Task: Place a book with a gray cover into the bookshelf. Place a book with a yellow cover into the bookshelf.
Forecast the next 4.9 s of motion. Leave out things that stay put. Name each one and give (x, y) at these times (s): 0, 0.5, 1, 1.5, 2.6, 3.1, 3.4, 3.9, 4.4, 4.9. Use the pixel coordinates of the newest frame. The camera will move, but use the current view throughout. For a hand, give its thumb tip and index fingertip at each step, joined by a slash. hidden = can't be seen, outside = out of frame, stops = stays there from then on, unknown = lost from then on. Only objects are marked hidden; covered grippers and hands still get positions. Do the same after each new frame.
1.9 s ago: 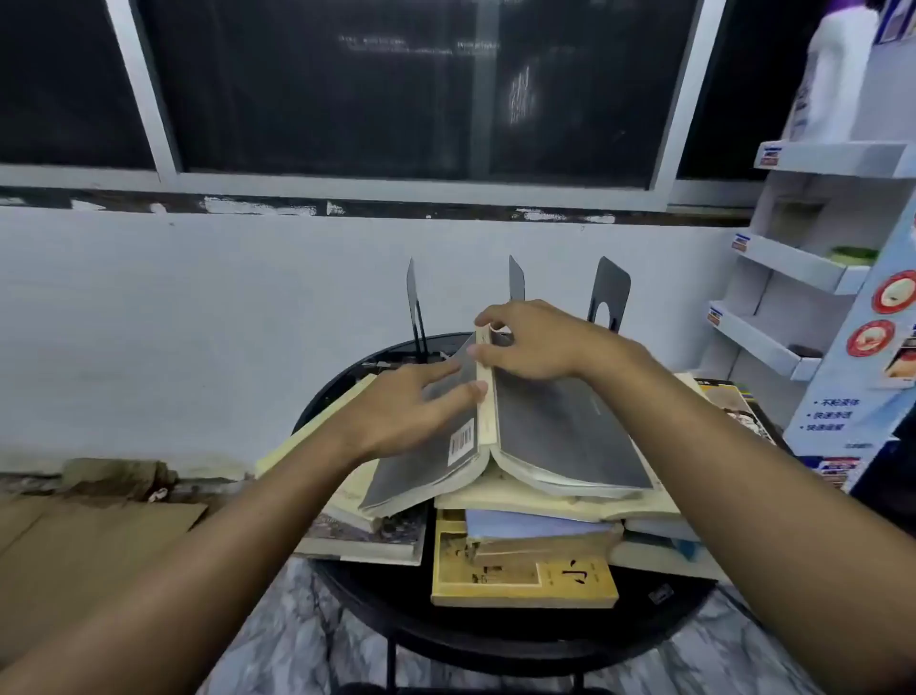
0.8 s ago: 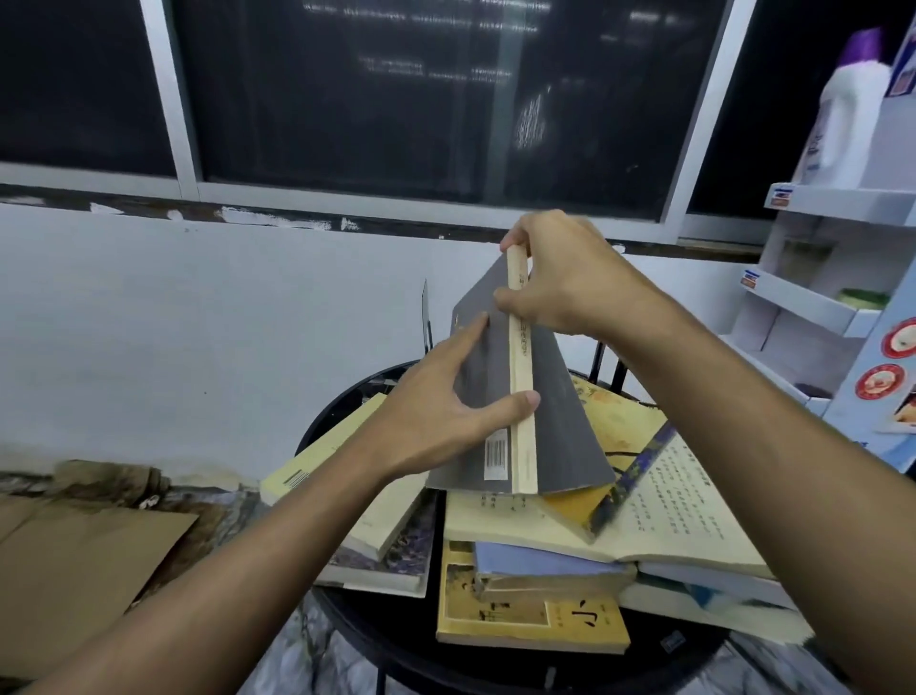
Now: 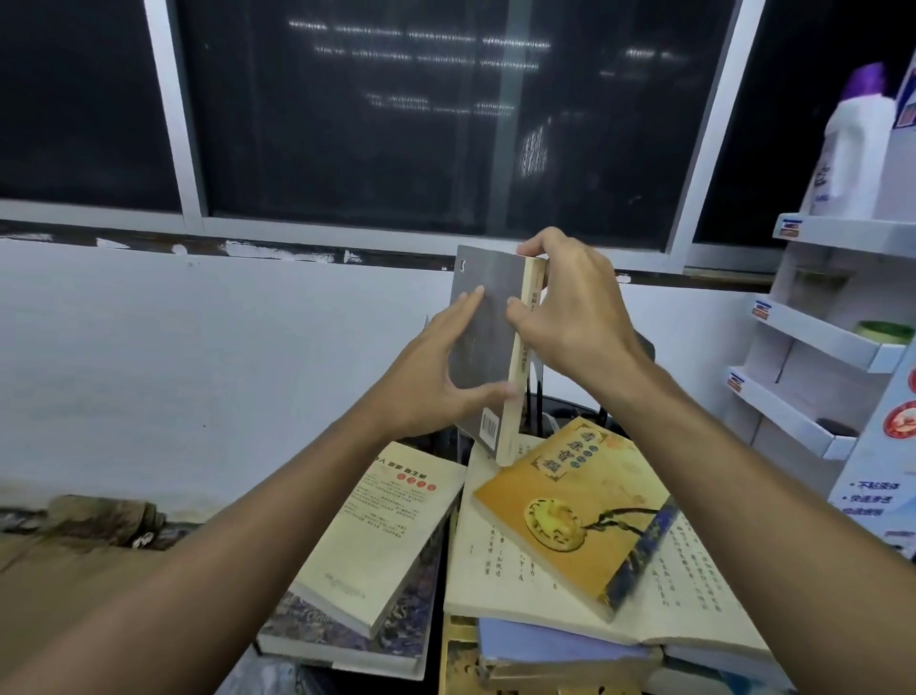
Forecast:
gray book with cream spine: (494, 351) (485, 346) (459, 358) (460, 362) (444, 378) (447, 380) (447, 378) (455, 375) stops
yellow book with dark blue spine: (580, 513) (580, 513) (580, 513) (580, 513) (580, 513) (580, 513) (580, 513) (580, 513) (602, 515) (596, 509)
left hand: (523, 380)/(482, 282) (444, 367)/(429, 312) (421, 359)/(436, 330) (425, 365)/(429, 323) (441, 379)/(450, 328) (437, 384)/(448, 338) (431, 377)/(439, 347) (537, 423)/(541, 383) (619, 497)/(602, 440) (599, 499)/(576, 436)
right hand: (508, 295)/(521, 249) (502, 299)/(512, 262) (478, 319)/(481, 290) (478, 321)/(480, 296) (439, 365)/(437, 327) (447, 370)/(439, 332) (452, 382)/(449, 324) (597, 451)/(603, 406) (646, 513)/(676, 477) (626, 491)/(662, 454)

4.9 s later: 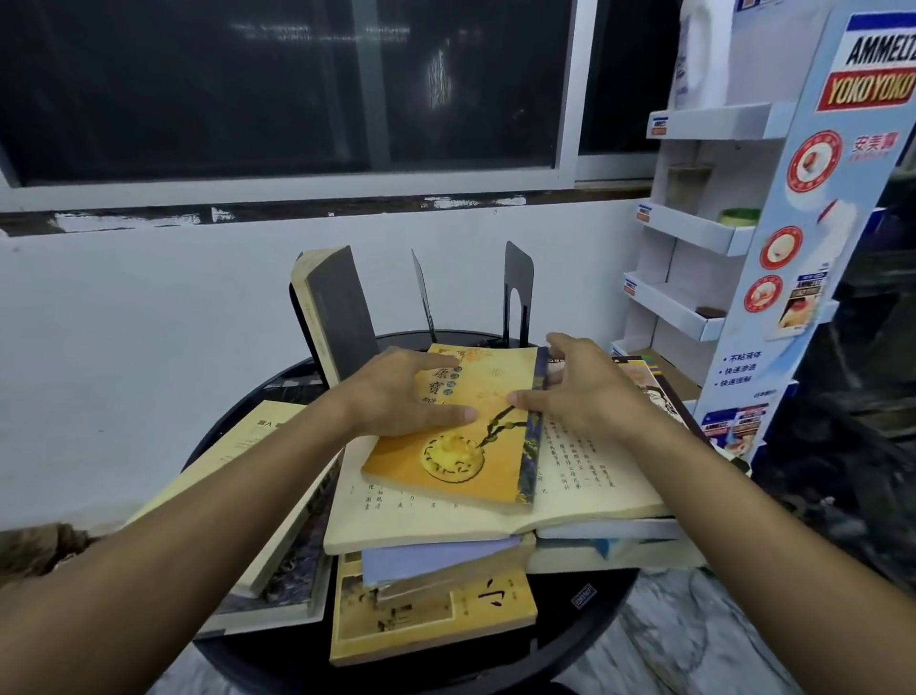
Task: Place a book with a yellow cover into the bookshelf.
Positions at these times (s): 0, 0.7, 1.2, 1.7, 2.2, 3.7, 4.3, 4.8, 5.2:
yellow book with dark blue spine: (465, 424) (441, 359) (398, 281) (371, 278) (349, 291) (332, 324) (327, 329) (326, 326) (339, 319)
left hand: (476, 414)/(458, 360) (442, 349)/(427, 269) (365, 294)/(342, 203) (317, 323)/(311, 256) (324, 322)/(312, 261) (322, 324)/(317, 259) (320, 327)/(318, 266) (326, 332)/(315, 273) (346, 355)/(349, 314)
right hand: (503, 402)/(538, 361) (474, 289)/(485, 229) (393, 218)/(410, 143) (371, 228)/(382, 166) (352, 261)/(359, 215) (334, 346)/(321, 276) (332, 342)/(314, 272) (336, 344)/(324, 263) (406, 349)/(393, 292)

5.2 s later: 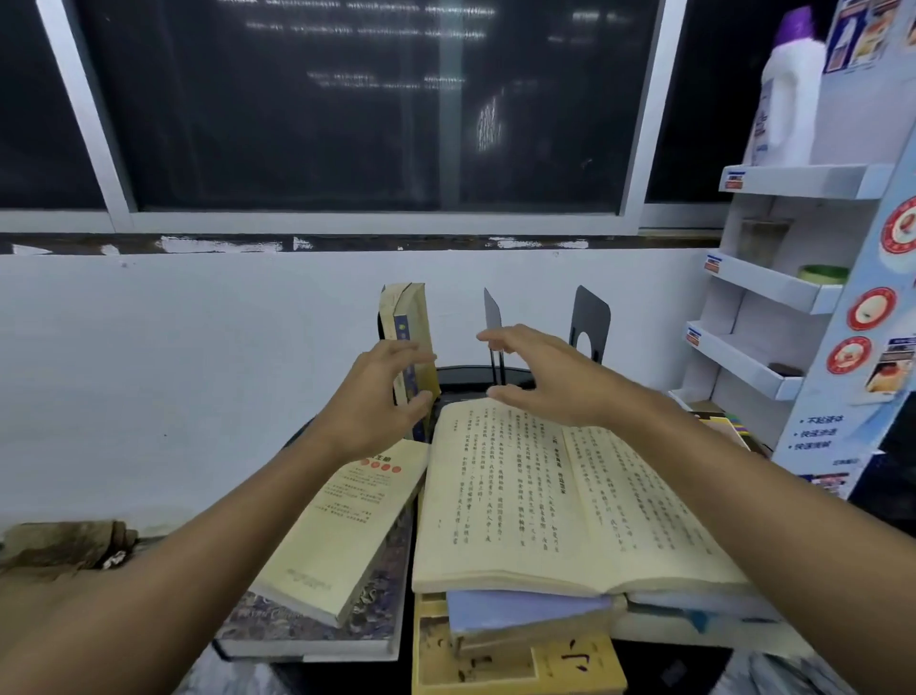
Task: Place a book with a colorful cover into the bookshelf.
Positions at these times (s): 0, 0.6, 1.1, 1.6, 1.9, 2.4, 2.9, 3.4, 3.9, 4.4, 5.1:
colorful illustrated book: (575, 497) (575, 497) (579, 488) (614, 482) (660, 481) (654, 487) (646, 491) (643, 490) (635, 432) (647, 372) (657, 377)
left hand: (429, 388)/(434, 348) (495, 458)/(481, 421) (498, 438)/(492, 396) (602, 348)/(600, 305) (664, 345)/(664, 315) (648, 467)/(649, 437) (624, 492)/(612, 441) (622, 492)/(592, 426) (598, 432)/(569, 359) (600, 375)/(602, 289) (619, 420)/(610, 346)
right hand: (490, 388)/(479, 331) (615, 463)/(594, 415) (627, 470)/(604, 420) (662, 422)/(634, 373) (715, 396)/(671, 353) (748, 465)/(708, 449) (708, 477)/(680, 443) (696, 479)/(680, 435) (696, 438)/(686, 387) (702, 385)/(713, 299) (658, 414)/(684, 306)

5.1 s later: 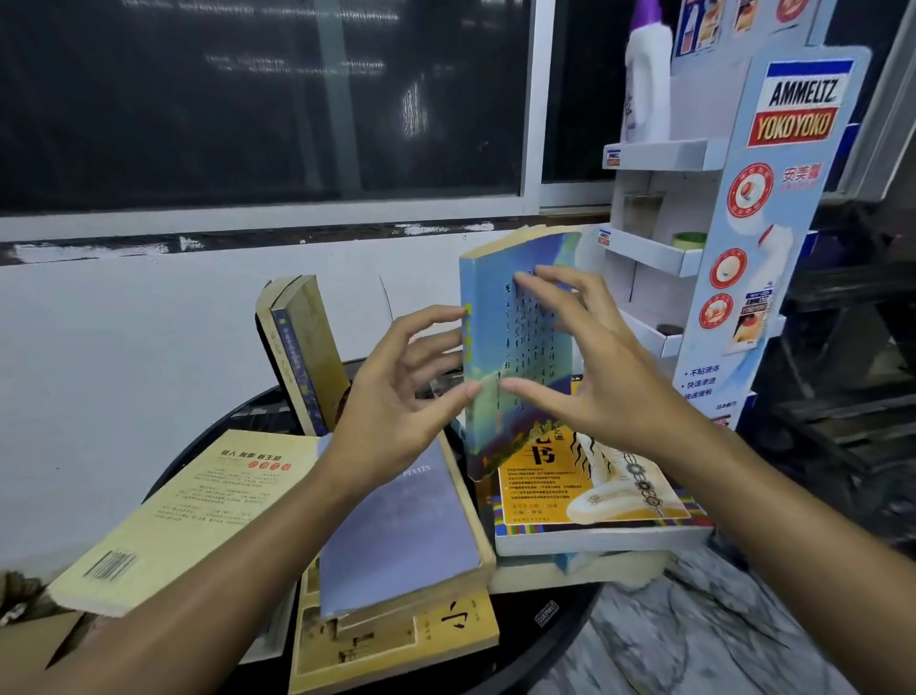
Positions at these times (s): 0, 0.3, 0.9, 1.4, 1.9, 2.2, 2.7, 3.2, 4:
colorful illustrated book: (518, 347) (529, 358) (547, 356) (490, 341) (391, 339) (359, 333) (340, 335) (330, 343) (317, 354)
left hand: (472, 390)/(458, 321) (508, 413)/(499, 327) (574, 441)/(545, 358) (427, 387)/(416, 335) (294, 348)/(275, 285) (287, 344)/(279, 296) (292, 345)/(281, 299) (295, 344)/(286, 298) (293, 344)/(290, 299)
right hand: (506, 380)/(522, 277) (513, 385)/(545, 251) (553, 315)/(579, 237) (509, 288)/(527, 218) (397, 276)/(406, 212) (360, 263)/(366, 220) (339, 268)/(339, 238) (327, 301)/(333, 271) (302, 340)/(300, 293)

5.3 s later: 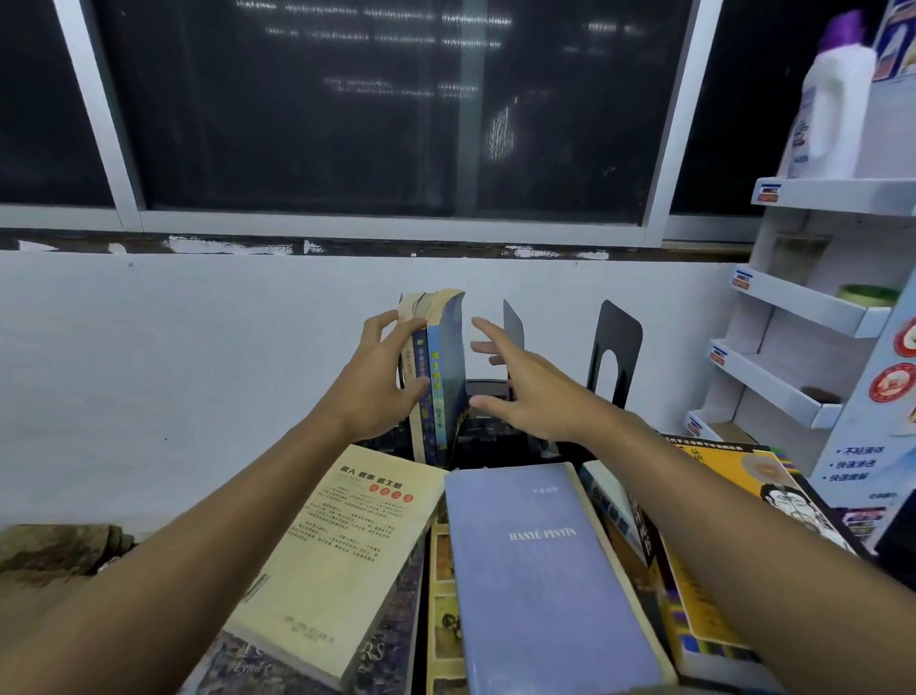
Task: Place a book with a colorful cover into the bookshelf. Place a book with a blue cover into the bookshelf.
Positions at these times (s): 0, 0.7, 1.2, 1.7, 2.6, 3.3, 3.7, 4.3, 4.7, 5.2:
thick lavender-blue dictionary: (551, 576) (551, 576) (537, 571) (532, 546) (511, 477) (544, 521) (589, 523) (652, 528) (639, 518) (614, 476)
left hand: (427, 375)/(423, 317) (505, 543)/(485, 462) (518, 587)/(496, 496) (519, 583)/(486, 456) (486, 529)/(478, 418) (509, 568)/(538, 504) (573, 568)/(585, 471) (645, 636)/(629, 507) (644, 637)/(619, 509) (563, 509)/(562, 434)
right hand: (470, 398)/(475, 317) (585, 522)/(562, 451) (567, 580)/(559, 485) (574, 578)/(572, 447) (551, 520)/(569, 395) (542, 592)/(566, 417) (605, 568)/(626, 418) (667, 517)/(692, 406) (643, 483)/(663, 407) (630, 439)/(655, 369)

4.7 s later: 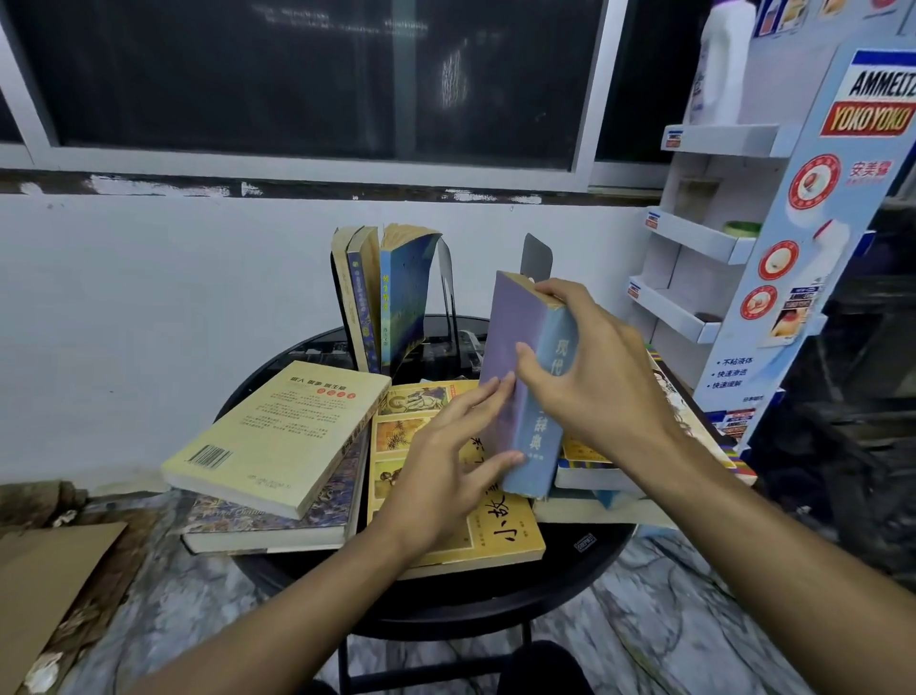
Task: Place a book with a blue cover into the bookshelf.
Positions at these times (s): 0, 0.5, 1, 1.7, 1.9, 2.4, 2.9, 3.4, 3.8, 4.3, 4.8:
thick lavender-blue dictionary: (527, 384) (505, 347) (496, 332) (446, 306) (425, 286) (403, 277) (400, 293) (399, 306) stops
left hand: (522, 456)/(509, 373) (467, 376)/(467, 320) (404, 275)/(409, 222) (361, 274)/(368, 241) (360, 274)/(364, 241) (361, 277)/(361, 241) (364, 277)/(363, 240) (367, 276)/(367, 238) stops
right hand: (520, 345)/(536, 290) (510, 313)/(528, 259) (501, 305)/(514, 250) (450, 274)/(464, 225) (428, 258)/(440, 210) (398, 263)/(415, 222) (394, 276)/(409, 247) (383, 292)/(403, 255) (395, 311)/(396, 255) (388, 309)/(388, 256) (389, 309)/(388, 255)

